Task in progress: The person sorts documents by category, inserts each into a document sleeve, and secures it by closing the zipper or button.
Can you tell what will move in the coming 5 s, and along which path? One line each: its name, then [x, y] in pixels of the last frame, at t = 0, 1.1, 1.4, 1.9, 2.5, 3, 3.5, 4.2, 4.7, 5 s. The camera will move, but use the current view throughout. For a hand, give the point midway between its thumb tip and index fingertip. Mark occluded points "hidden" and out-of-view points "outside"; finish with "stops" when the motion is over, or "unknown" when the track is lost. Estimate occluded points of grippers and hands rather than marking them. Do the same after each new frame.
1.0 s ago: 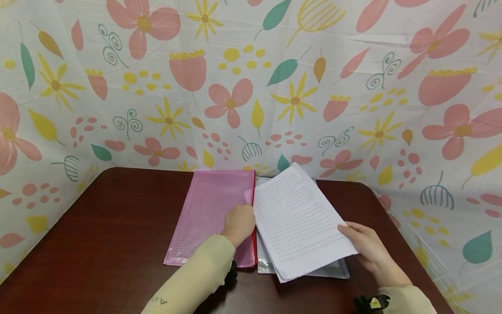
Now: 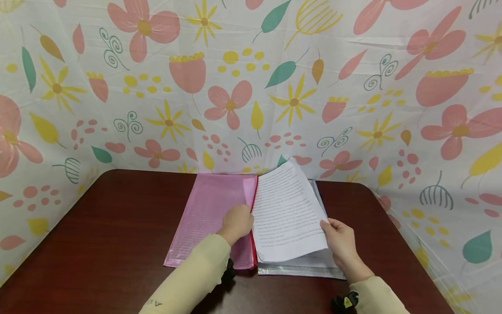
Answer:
stack of printed white paper: [285, 213] [283, 219] [283, 214] [279, 215] [273, 217] [269, 217] [264, 215] [260, 214] [250, 212] [237, 208]
right hand: [330, 220] [320, 219] [321, 212] [316, 215] [305, 218] [299, 218] [293, 216] [285, 217] [279, 217] [274, 218]

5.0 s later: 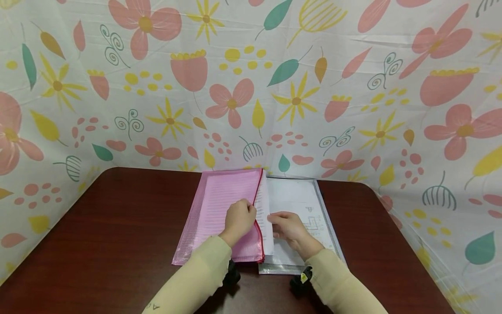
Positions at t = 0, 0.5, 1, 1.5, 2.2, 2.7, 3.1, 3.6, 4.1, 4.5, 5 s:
stack of printed white paper: [238, 208] [231, 208] [225, 210] hidden hidden hidden hidden hidden hidden hidden hidden
left hand: [260, 210] [260, 210] [260, 208] [263, 210] [263, 244] stops
right hand: [276, 217] [270, 217] [267, 218] [267, 237] [278, 265] [274, 269] [276, 265] [276, 270] [273, 267] stops

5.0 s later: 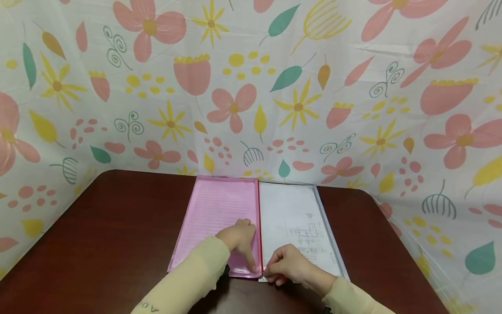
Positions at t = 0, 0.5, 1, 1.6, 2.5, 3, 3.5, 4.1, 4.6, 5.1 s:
right hand: [274, 271] [273, 269] [271, 264] [271, 261] [271, 246] [271, 239] [271, 232] [270, 224] [269, 220] [269, 212]

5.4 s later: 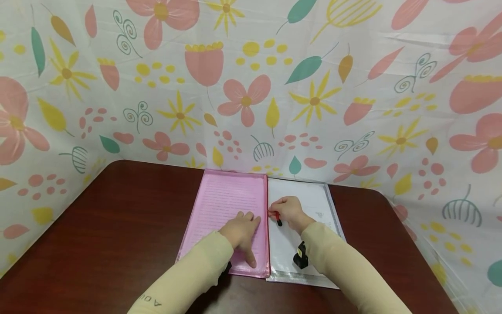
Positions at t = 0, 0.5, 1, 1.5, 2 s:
right hand: [278, 208] [278, 203] [277, 200] [276, 194] [276, 186]

